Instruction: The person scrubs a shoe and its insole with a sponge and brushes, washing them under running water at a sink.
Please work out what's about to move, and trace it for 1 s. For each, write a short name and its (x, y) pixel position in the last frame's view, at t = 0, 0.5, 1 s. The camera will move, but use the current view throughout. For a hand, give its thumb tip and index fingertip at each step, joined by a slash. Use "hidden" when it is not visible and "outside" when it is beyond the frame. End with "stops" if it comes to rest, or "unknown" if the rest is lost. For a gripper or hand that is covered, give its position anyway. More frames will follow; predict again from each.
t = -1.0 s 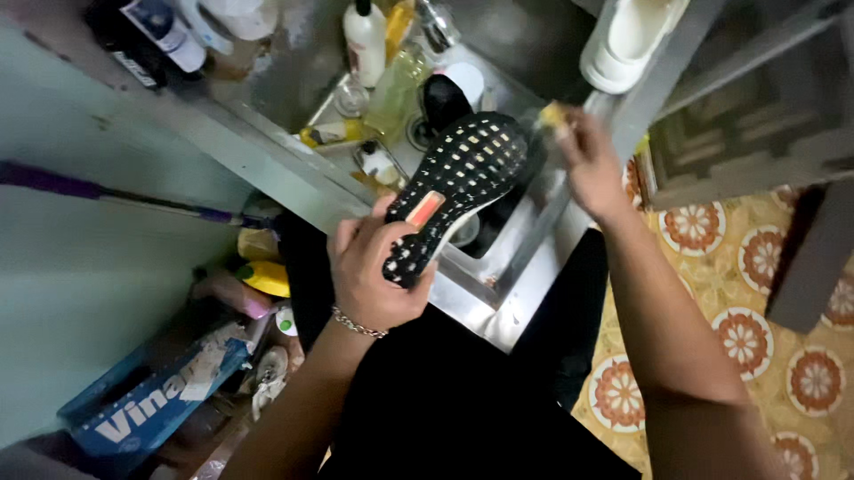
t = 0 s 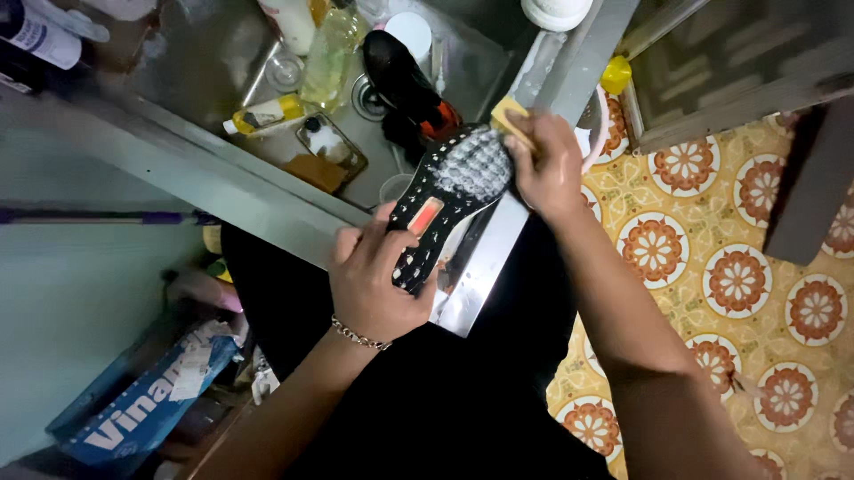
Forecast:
yellow scrub brush: (512, 123) (430, 180) (481, 128)
right hand: (488, 142)/(494, 138) (443, 178)/(443, 174) (469, 157)/(474, 156)

